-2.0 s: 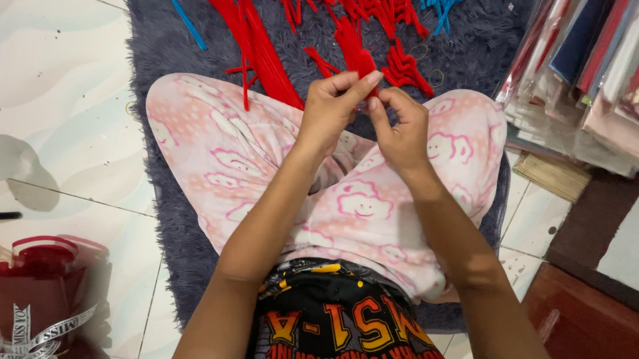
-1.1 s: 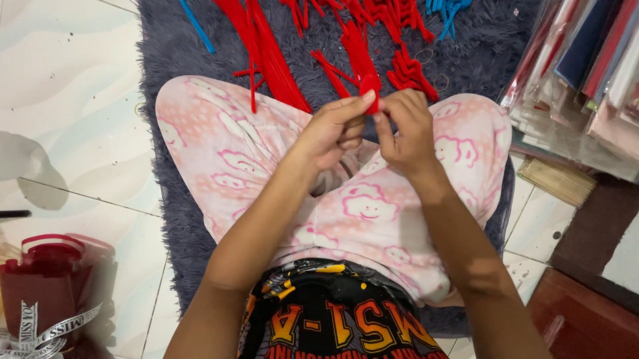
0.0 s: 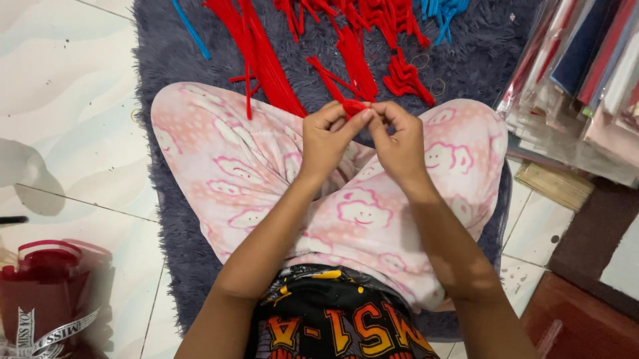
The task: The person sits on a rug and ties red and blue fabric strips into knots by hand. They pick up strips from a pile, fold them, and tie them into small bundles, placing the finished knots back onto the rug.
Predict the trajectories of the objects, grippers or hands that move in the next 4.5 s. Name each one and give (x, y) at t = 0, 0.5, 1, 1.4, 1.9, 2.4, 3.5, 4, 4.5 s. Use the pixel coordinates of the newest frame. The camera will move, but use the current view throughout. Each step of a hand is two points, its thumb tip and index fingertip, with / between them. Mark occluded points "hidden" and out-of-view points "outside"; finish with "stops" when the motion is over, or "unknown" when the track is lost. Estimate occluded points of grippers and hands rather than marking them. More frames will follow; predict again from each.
red pipe-cleaner petal with stem: (354, 109) (353, 110) (367, 93) (371, 102) (359, 100) (364, 100) (363, 105) (368, 104) (354, 83)
left hand: (371, 113)/(368, 109) (364, 114)/(344, 120) (363, 93)/(364, 98) (371, 102)/(362, 114) (373, 100)/(371, 108) (378, 100)/(379, 110) (370, 100)/(353, 113) (363, 105)/(364, 105) (353, 82)/(353, 82)
right hand: (367, 110)/(361, 113) (369, 117)/(364, 115) (372, 108)/(366, 108) (375, 112)/(368, 115) (366, 114)/(361, 123) (374, 113)/(369, 125) (376, 113)/(365, 118) (378, 113)/(379, 105) (358, 79)/(360, 80)

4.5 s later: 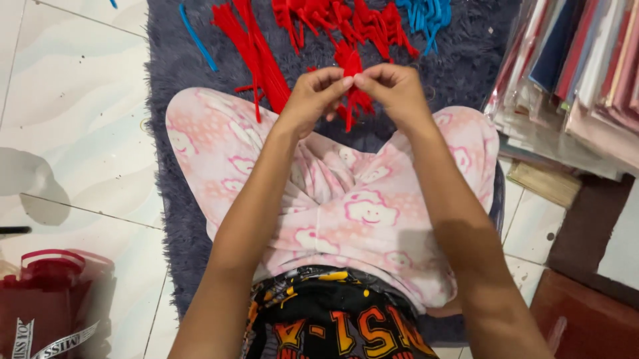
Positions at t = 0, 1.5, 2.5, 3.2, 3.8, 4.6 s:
red pipe-cleaner petal with stem: (352, 82) (344, 92) (345, 95) (346, 97) (348, 106) (349, 108)
left hand: (351, 80)/(351, 81) (343, 97)/(345, 98) (343, 101)/(345, 103) (342, 104)/(344, 106) (341, 113)/(344, 114) (345, 116)/(344, 115)
right hand: (356, 79)/(358, 79) (344, 99)/(351, 104) (348, 103)/(348, 105) (348, 100)/(346, 101) (344, 105)/(343, 108) (346, 110)/(348, 112)

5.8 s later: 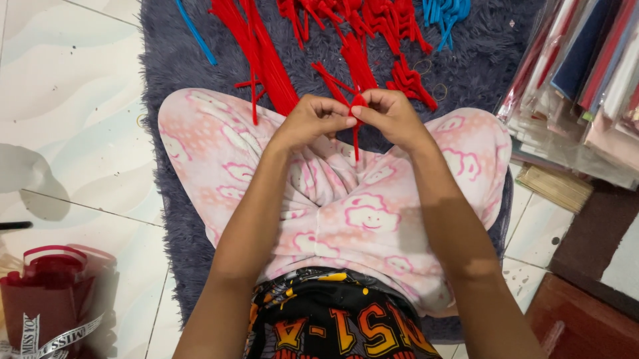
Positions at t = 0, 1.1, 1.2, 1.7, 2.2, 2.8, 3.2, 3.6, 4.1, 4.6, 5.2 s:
red pipe-cleaner petal with stem: (358, 108) (341, 97) (342, 96) (332, 90) (338, 90) (342, 80) (346, 77) (338, 87) (380, 62) (361, 46) (353, 39)
long red pipe cleaner: (253, 54) (253, 54) (253, 54) (253, 54) (253, 54) (253, 54) (253, 54) (253, 54) (253, 54) (253, 54) (274, 75)
left hand: (354, 123)/(352, 115) (330, 82)/(332, 88) (332, 80)/(336, 86) (347, 85)/(346, 90) (349, 86)/(339, 98) (347, 82)/(342, 96) (345, 82)/(336, 90) (332, 76)/(331, 96) (382, 199)/(386, 147) (438, 277)/(407, 236) (297, 81)/(272, 58)
right hand: (351, 110)/(353, 111) (347, 111)/(352, 116) (349, 110)/(352, 116) (346, 98)/(342, 101) (347, 100)/(344, 103) (352, 91)/(346, 97) (353, 93)/(349, 97) (346, 99)/(345, 106) (382, 80)/(380, 79) (367, 49)/(364, 42) (376, 76)/(375, 65)

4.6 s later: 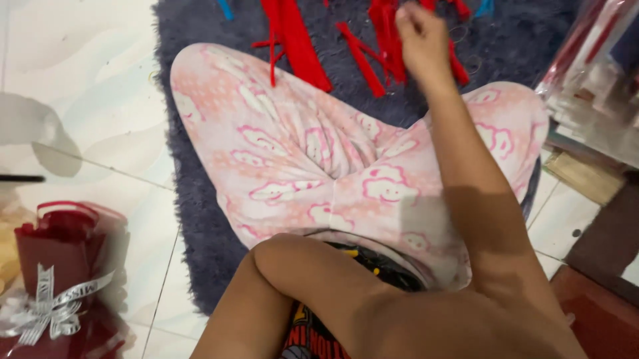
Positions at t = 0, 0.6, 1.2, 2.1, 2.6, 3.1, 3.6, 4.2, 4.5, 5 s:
red pipe-cleaner petal with stem: (391, 8) outside outside stops
long red pipe cleaner: (273, 18) (295, 34) (330, 61) (405, 109) outside outside outside (369, 52) (373, 67) (368, 70)
left hand: (459, 260)/(428, 215) (319, 43)/(294, 15) (311, 71)/(312, 60) (296, 103)/(288, 115) (396, 76)/(396, 65) (405, 76)/(404, 71) (393, 85)/(395, 85) (372, 104)/(400, 60) (360, 53)/(382, 31) (347, 21)/(360, 14)
right hand: (399, 10)/(396, 4) (406, 42)/(406, 30) (377, 85)/(374, 54) (523, 117)/(525, 112) (432, 88)/(426, 87) (401, 88)/(397, 90) (390, 101)/(392, 109) (393, 132)/(393, 140) (393, 138)/(392, 145) (388, 134)/(387, 141)

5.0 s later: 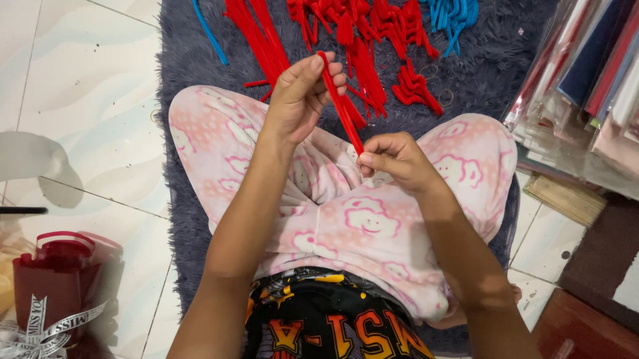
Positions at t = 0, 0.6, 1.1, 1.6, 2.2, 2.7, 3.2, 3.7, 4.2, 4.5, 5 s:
long red pipe cleaner: (339, 103) (357, 86) (357, 81) (364, 113) (358, 120) stops
left hand: (320, 63)/(331, 56) (334, 57)/(352, 53) (363, 92)/(376, 90) (371, 122)/(376, 117) (362, 103)/(366, 99) (364, 102)/(369, 100) (361, 98)/(367, 97) (362, 103)/(370, 97) (367, 105)/(371, 95) (363, 101)/(368, 95) (357, 92)/(365, 89)
right hand: (362, 158)/(363, 165) (368, 137)/(369, 141) (365, 137)/(365, 140) (371, 94)/(366, 83) (354, 135)/(359, 129) (355, 135)/(359, 133) (357, 134)/(362, 130) (358, 135)/(374, 131) (357, 135)/(373, 129) (356, 136)/(373, 129) (358, 131)/(372, 123)

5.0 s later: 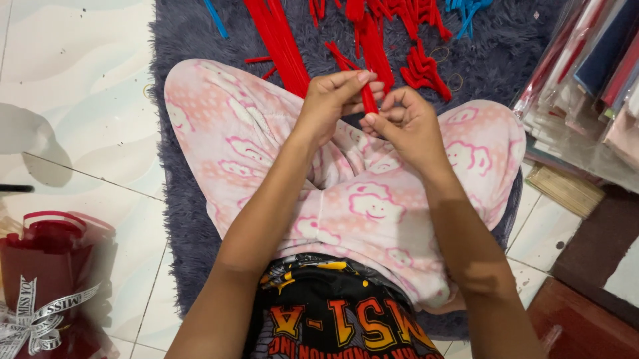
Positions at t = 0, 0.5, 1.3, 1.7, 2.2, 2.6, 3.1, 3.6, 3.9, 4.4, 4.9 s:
long red pipe cleaner: (368, 100) (360, 94) (367, 95) (366, 90) (362, 97) (333, 55) (342, 66) hidden hidden hidden hidden
short red pipe cleaner: (350, 64) (350, 64) (350, 64) (350, 64) (350, 64) (350, 64) (355, 46) (364, 70) (369, 73) (359, 37) (358, 43)
left hand: (369, 74)/(376, 72) (355, 78)/(372, 73) (375, 95)/(374, 75) (373, 94)/(368, 73) (364, 85)/(377, 67) (340, 31)/outside (336, 54)/(343, 45) (351, 89)/(354, 82) (339, 88)/(342, 82) (350, 64)/(344, 58) (354, 67)/(349, 62)
right hand: (367, 116)/(381, 107) (376, 114)/(365, 106) (375, 102)/(376, 97) (379, 99)/(377, 95) (384, 91)/(379, 82) (375, 50)/(371, 43) (374, 71)/(375, 68) (385, 70)/(381, 65) (399, 72)/(400, 69) (377, 71)/(373, 71) (359, 81)/(354, 87)

